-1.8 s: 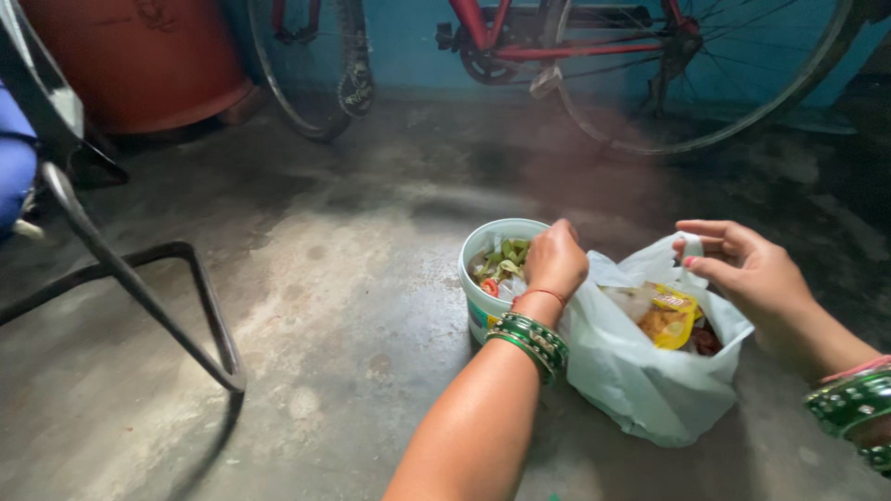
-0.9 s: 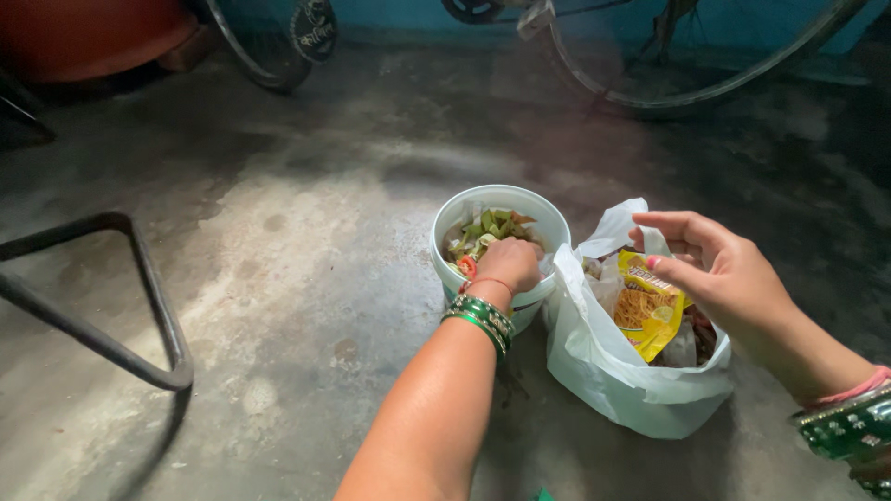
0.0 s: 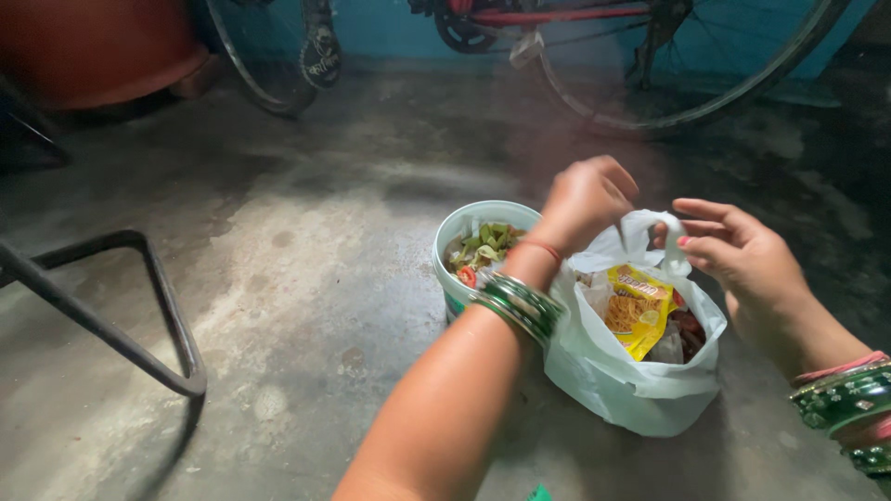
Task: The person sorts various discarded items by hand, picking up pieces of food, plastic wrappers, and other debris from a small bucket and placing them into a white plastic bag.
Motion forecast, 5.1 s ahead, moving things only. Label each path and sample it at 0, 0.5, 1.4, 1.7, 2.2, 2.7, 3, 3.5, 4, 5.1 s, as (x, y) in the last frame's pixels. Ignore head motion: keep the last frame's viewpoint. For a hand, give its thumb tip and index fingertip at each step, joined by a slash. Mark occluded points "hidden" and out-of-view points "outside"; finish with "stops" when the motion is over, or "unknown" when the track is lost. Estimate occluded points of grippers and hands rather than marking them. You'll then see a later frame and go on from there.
white plastic bag: (635, 334) (636, 338) (629, 330) (630, 331) (631, 339) (636, 351) (636, 352) (635, 340) (637, 335) (637, 331)
gold foil wrapper: hidden hidden hidden (522, 267) (528, 207) (644, 233) (640, 261) (646, 277) (633, 312) (633, 312)
left hand: (624, 206)/(627, 193) (550, 204)/(560, 193) (512, 274)/(511, 269) (514, 244)/(512, 242) (518, 185)/(523, 178) (640, 210)/(651, 204) (640, 240)/(652, 229) (640, 248)/(654, 241) (600, 259)/(618, 256) (464, 220)/(463, 212)
right hand: (685, 242)/(677, 206) (673, 250)/(663, 212) (642, 266)/(632, 231) (655, 259)/(645, 222) (676, 259)/(666, 222) (694, 244)/(688, 209) (662, 308)/(665, 242) (705, 247)/(701, 241) (686, 247)/(678, 237) (648, 256)/(644, 251)

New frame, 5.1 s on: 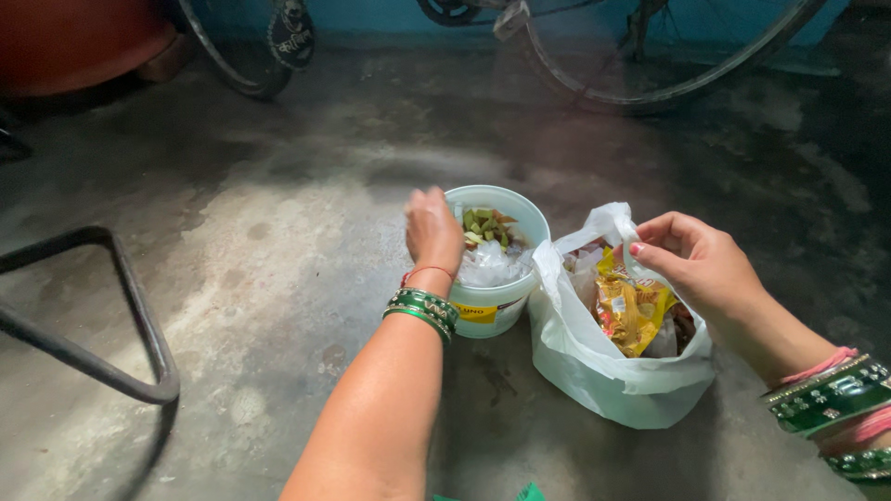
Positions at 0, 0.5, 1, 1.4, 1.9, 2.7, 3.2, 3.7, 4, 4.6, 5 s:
small white paint bucket: (486, 262) (482, 269) (489, 295) stops
bunch of green vegetable peels: (483, 227) (483, 227) (483, 227) (483, 227) (495, 265) (518, 258) (512, 268) (503, 244) (496, 215) (526, 143) (648, 120)
left hand: (441, 212)/(441, 203) (424, 248)/(422, 241) (462, 221)/(462, 219) (495, 258)/(489, 256) (502, 264)/(489, 241) (517, 251)/(509, 229) (528, 268)/(529, 268) (493, 232)/(500, 221) (494, 209)/(487, 188) (524, 135)/(517, 108) (642, 113)/(637, 71)
right hand: (632, 249)/(628, 243) (642, 252)/(638, 244) (638, 249)/(636, 240) (639, 249)/(637, 242) (629, 251)/(628, 244) (625, 250)/(623, 241) (634, 250)/(631, 242) (640, 249)/(639, 241) (651, 249)/(649, 242) (663, 254)/(662, 246) (685, 239)/(676, 231)

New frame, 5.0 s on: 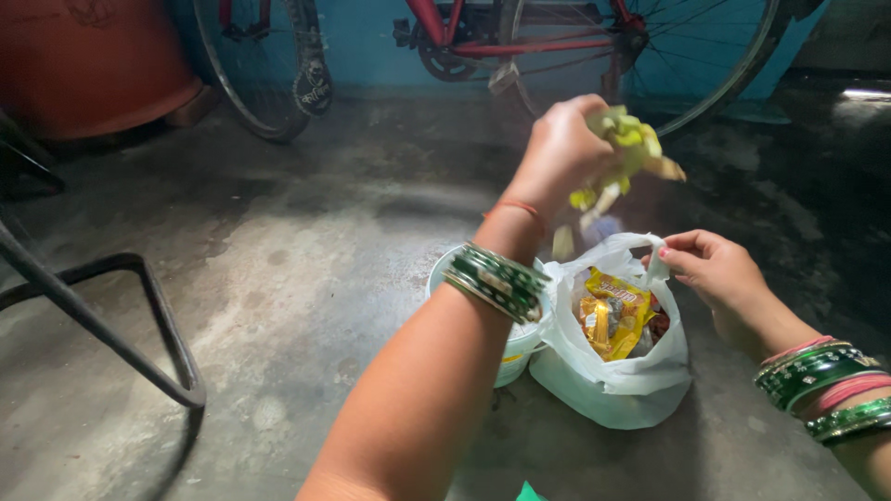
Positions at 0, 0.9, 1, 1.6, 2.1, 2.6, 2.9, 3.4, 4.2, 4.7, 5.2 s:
small white paint bucket: (490, 312) (490, 312) (490, 312) (490, 312) (491, 310) (471, 243) (500, 204) (582, 155) (624, 219) (607, 228) (615, 222)
white plastic bag: (613, 337) (615, 335) (619, 336) (618, 333) (622, 335) (621, 342) (622, 346) (638, 346) (646, 354) (632, 352) (639, 345)
bunch of green vegetable peels: (622, 153) (607, 336) (607, 336) (607, 336) (607, 336) (607, 336) (607, 336) (607, 336) (607, 336) (607, 336) hidden
left hand: (620, 148)/(614, 116) (518, 215)/(524, 207) (501, 227)/(504, 223) (492, 254)/(492, 251) (471, 313)/(466, 318) (465, 270)/(458, 259) (492, 255)/(451, 246) (540, 220)/(494, 181) (571, 268)/(540, 208) (564, 274)/(541, 216) (600, 282)/(578, 217)
right hand: (663, 251)/(656, 245) (644, 252)/(642, 248) (641, 252)/(639, 247) (629, 257)/(629, 252) (650, 239)/(648, 237) (688, 236)/(684, 233) (693, 242)/(688, 238) (741, 206)/(738, 193) (764, 186)/(761, 170) (677, 228)/(708, 196) (682, 189)/(679, 216)

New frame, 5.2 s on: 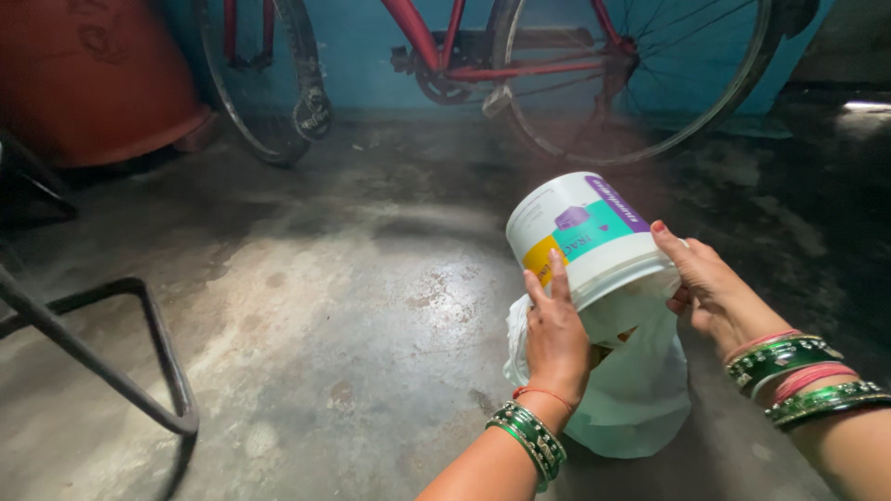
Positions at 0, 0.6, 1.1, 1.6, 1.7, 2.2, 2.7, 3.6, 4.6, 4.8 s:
small white paint bucket: (592, 253) (608, 254) (608, 250) (611, 243) (612, 244) (586, 239) (579, 263) (571, 221) (568, 174) (586, 180)
white plastic bag: (620, 379) (620, 376) (624, 372) (626, 377) (625, 379) (615, 381) (621, 382) (618, 361) stops
left hand: (575, 315)/(551, 251) (587, 327)/(558, 261) (591, 323)/(528, 279) (635, 322)/(571, 235) (640, 326)/(577, 236) (553, 326)/(500, 272) (536, 320)/(521, 263) (522, 277)/(514, 225) (527, 234)/(497, 184) (535, 235)/(507, 189)
right hand: (657, 222)/(658, 247) (680, 251)/(671, 255) (684, 251)/(675, 249) (691, 257)/(678, 253) (694, 257)/(677, 253) (667, 255)/(656, 245) (673, 234)/(661, 245) (725, 246)/(730, 219) (734, 229)/(721, 209) (730, 233)/(722, 212)

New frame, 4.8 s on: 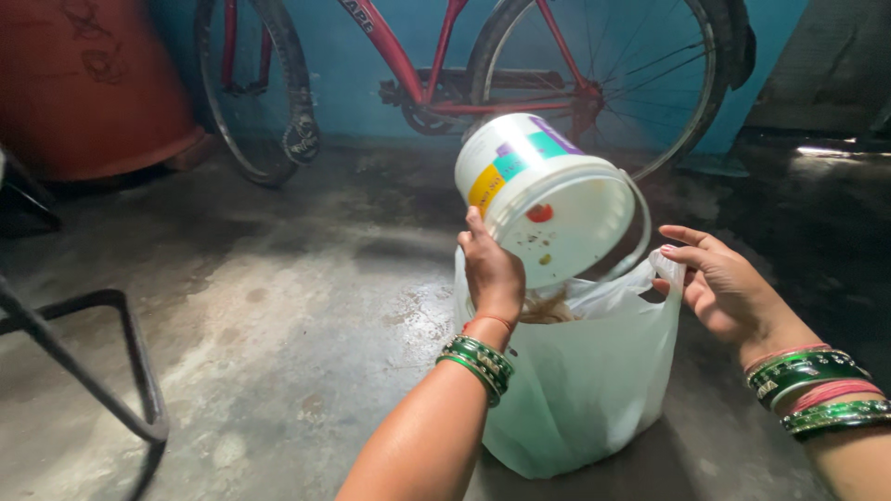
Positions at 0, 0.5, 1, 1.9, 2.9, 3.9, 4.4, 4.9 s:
small white paint bucket: (543, 199) (554, 209) (532, 196) (459, 222) (407, 312) (398, 320) stops
white plastic bag: (574, 370) (578, 377) (576, 380) (568, 379) (550, 391) (553, 392) (566, 382) (571, 397)
left hand: (497, 249)/(472, 205) (484, 281)/(480, 225) (475, 269)/(453, 228) (461, 273)/(443, 273) (419, 328)/(421, 338) (431, 327)/(442, 341) (505, 229)/(494, 233) (613, 243)/(591, 214)
right hand: (669, 249)/(664, 231) (675, 250)/(673, 236) (673, 252)/(668, 241) (637, 256)/(632, 245) (600, 275)/(593, 262) (570, 282)/(564, 273) (606, 256)/(607, 246) (603, 253)/(580, 254)

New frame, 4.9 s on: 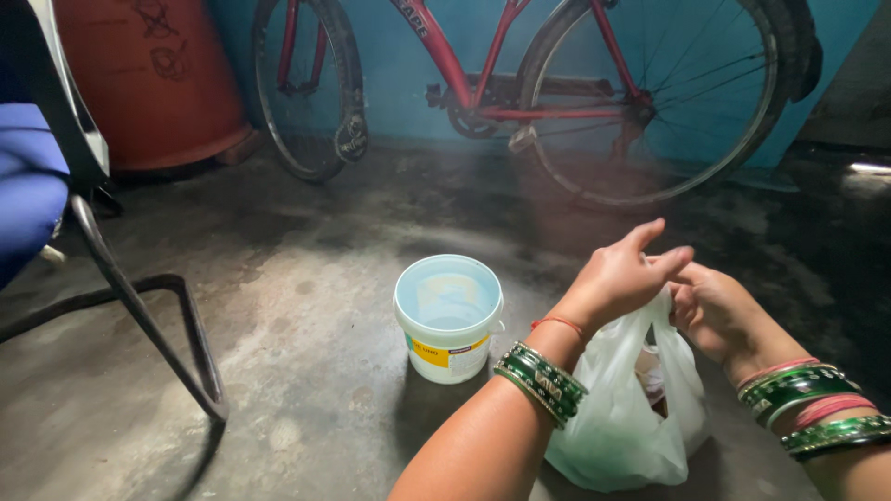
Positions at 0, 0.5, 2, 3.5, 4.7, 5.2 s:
white plastic bag: (629, 397) (631, 360) (628, 367) (644, 384) stops
left hand: (681, 251)/(655, 223) (651, 302)/(635, 283) (652, 311)/(659, 300) (645, 278)/(653, 273) (625, 276)/(619, 268) (616, 257)/(598, 265)
right hand: (663, 261)/(638, 261) (780, 185)/(701, 196) (678, 226)/(642, 234) (664, 235)/(643, 239) (660, 227)/(629, 238) (664, 221)/(632, 232)

